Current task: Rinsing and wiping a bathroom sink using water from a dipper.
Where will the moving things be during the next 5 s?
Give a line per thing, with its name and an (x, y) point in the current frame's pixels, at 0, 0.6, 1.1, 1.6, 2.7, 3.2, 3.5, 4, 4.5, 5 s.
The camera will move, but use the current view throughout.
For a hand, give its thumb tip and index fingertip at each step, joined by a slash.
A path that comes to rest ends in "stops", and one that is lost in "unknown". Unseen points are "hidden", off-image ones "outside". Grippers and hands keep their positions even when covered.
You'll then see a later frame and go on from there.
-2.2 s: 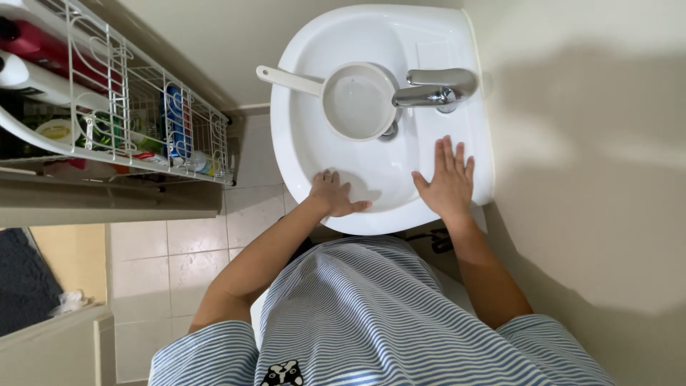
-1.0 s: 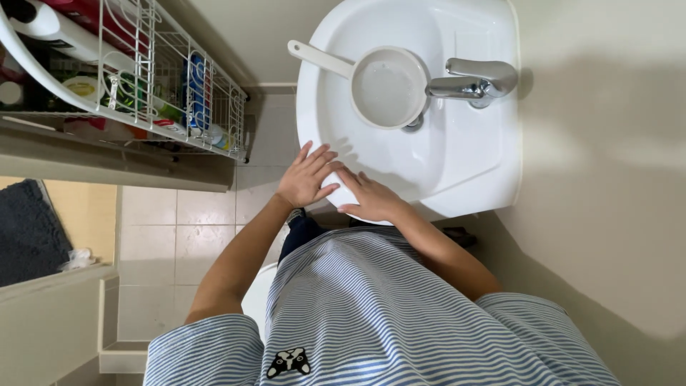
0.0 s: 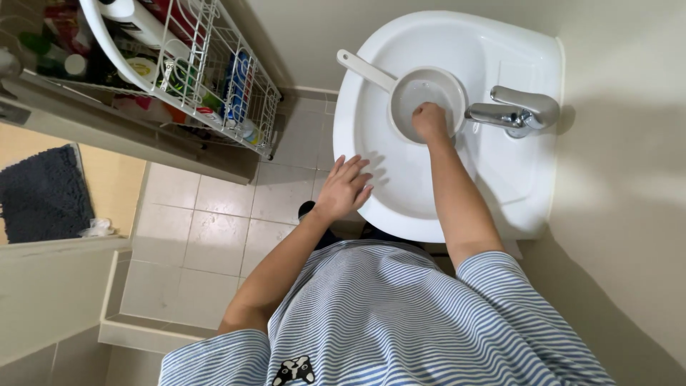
left hand: (371, 191)/(369, 181) (343, 157)/(335, 138) (365, 167)/(339, 142) (374, 165)/(373, 151) (374, 176)/(361, 184) (359, 171)/(361, 152) (351, 174)/(341, 151) (346, 149)/(340, 123) (352, 169)/(343, 141) (352, 171)/(341, 143)
right hand: (416, 108)/(416, 110) (347, 146)/(344, 138) (385, 182)/(406, 171) (399, 206)/(400, 195) (405, 204)/(398, 191) (391, 193)/(386, 176) (349, 165)/(360, 147) (375, 190)/(373, 172) (365, 168)/(364, 155) (424, 113)/(417, 111)

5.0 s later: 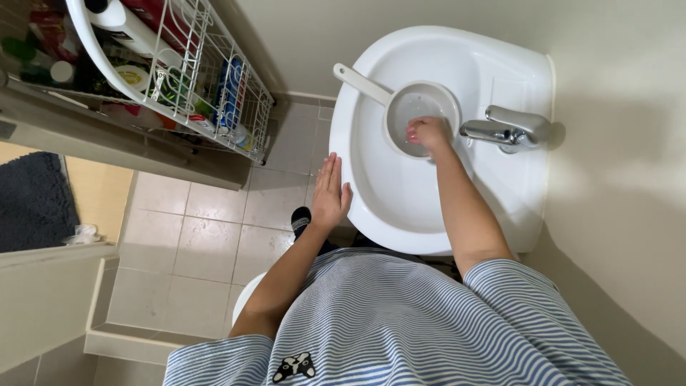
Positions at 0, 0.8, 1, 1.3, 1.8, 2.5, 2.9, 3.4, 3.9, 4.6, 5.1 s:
left hand: (346, 185)/(335, 158) (343, 166)/(335, 143) (343, 166)/(335, 142) (340, 167)/(328, 147) (329, 163)/(323, 145) (371, 175)/(365, 176) (390, 211)/(377, 212) (357, 178)/(362, 167) (397, 223)/(384, 224) (395, 224)/(383, 225) (411, 231)/(388, 230)
right hand: (416, 126)/(410, 123) (345, 133)/(356, 107) (359, 145)/(368, 130) (334, 147)/(328, 131) (337, 131)/(353, 104) (381, 208)/(377, 192) (385, 212)/(390, 184) (359, 178)/(366, 163) (414, 226)/(428, 220) (457, 186)/(462, 165) (471, 182)/(506, 166)

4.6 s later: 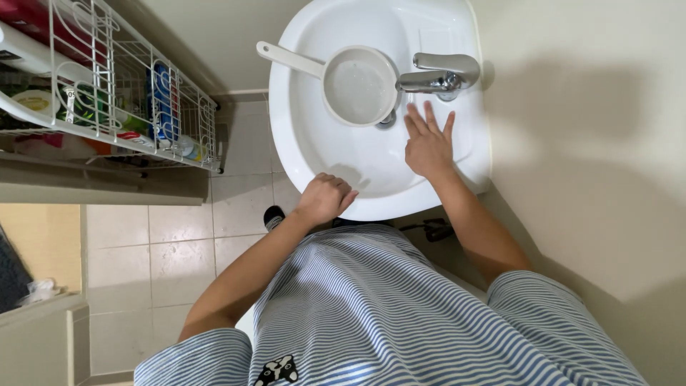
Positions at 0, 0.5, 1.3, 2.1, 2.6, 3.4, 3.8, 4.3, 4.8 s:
left hand: (354, 193)/(343, 198) (371, 197)/(350, 202) (400, 211)/(400, 180) (337, 177)/(329, 182) (329, 177)/(326, 176) (284, 161)/(285, 144) (361, 196)/(351, 201) (324, 163)/(317, 167) (336, 172)/(327, 179)
right hand: (408, 144)/(408, 122) (419, 136)/(449, 113) (404, 171)/(413, 157) (433, 165)/(441, 151) (355, 95)/(352, 96) (320, 131)/(313, 138) (388, 185)/(398, 184) (359, 157)/(376, 134) (386, 185)/(390, 176)

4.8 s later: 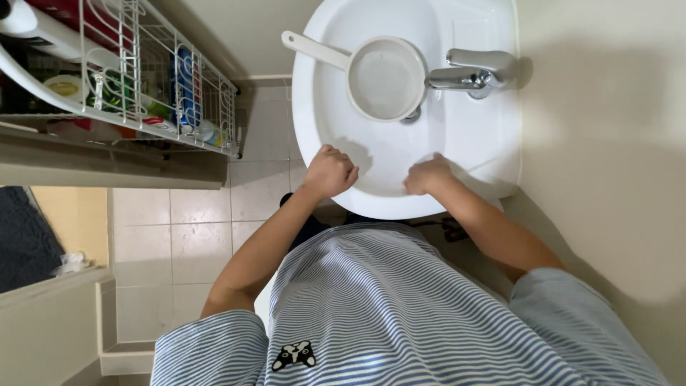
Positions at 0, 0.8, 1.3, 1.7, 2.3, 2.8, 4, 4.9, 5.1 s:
left hand: (355, 170)/(345, 177) (367, 175)/(354, 181) (406, 212)/(401, 188) (346, 180)/(342, 171) (340, 183)/(339, 159) (296, 160)/(292, 142) (340, 160)/(344, 145) (367, 131)/(374, 121) (373, 132)/(380, 122)
right hand: (405, 183)/(409, 173) (413, 191)/(418, 192) (439, 137)/(453, 99) (473, 176)/(477, 161) (413, 204)/(418, 189) (309, 156)/(322, 135) (375, 95)/(375, 95) (444, 86)/(448, 68) (418, 86)/(417, 66)

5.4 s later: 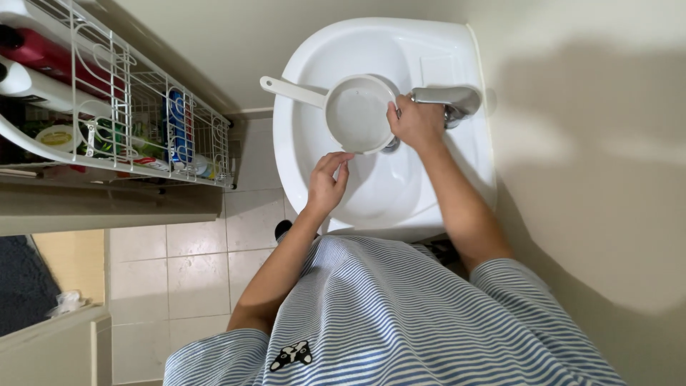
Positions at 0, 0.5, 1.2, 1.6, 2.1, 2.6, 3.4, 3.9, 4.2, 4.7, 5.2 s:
left hand: (345, 164)/(350, 156) (354, 159)/(362, 153) (333, 159)/(341, 152) (337, 160)/(343, 153) (383, 138)/(391, 130) (357, 139)/(364, 135) (389, 137)/(394, 124) (378, 135)/(380, 120) (374, 135)/(377, 123) (367, 136)/(373, 131) (354, 140)/(358, 131)
right hand: (395, 100)/(403, 105) (381, 110)/(396, 116) (421, 147)/(454, 125) (437, 100)/(456, 91) (385, 94)/(404, 95) (444, 87)/(443, 92) (391, 87)/(409, 102) (439, 123)/(459, 101) (400, 122)/(411, 98) (382, 111)/(395, 115) (423, 146)/(432, 115)

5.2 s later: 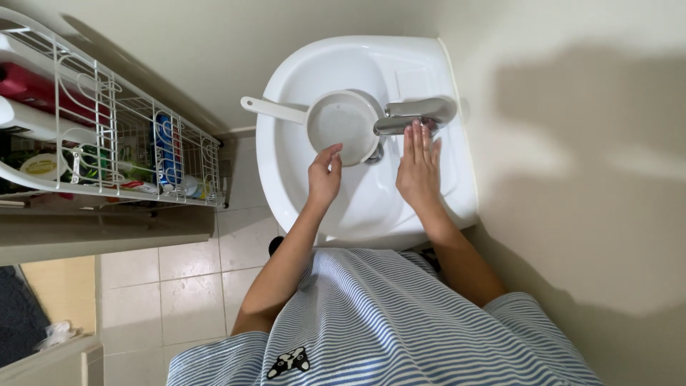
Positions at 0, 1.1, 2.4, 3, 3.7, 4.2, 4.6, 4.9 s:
left hand: (337, 154)/(340, 145) (313, 164)/(318, 156) (335, 160)/(343, 157) (336, 161)/(344, 158) (339, 160)/(348, 158) (340, 160)/(349, 159) (336, 160)/(345, 159) (344, 158)/(352, 156)
right hand: (404, 157)/(409, 126) (345, 141)/(339, 151) (360, 127)/(373, 132) (395, 163)/(412, 134) (412, 134)/(451, 123) (405, 101)/(406, 97) (420, 95)/(417, 106) (402, 105)/(407, 104)

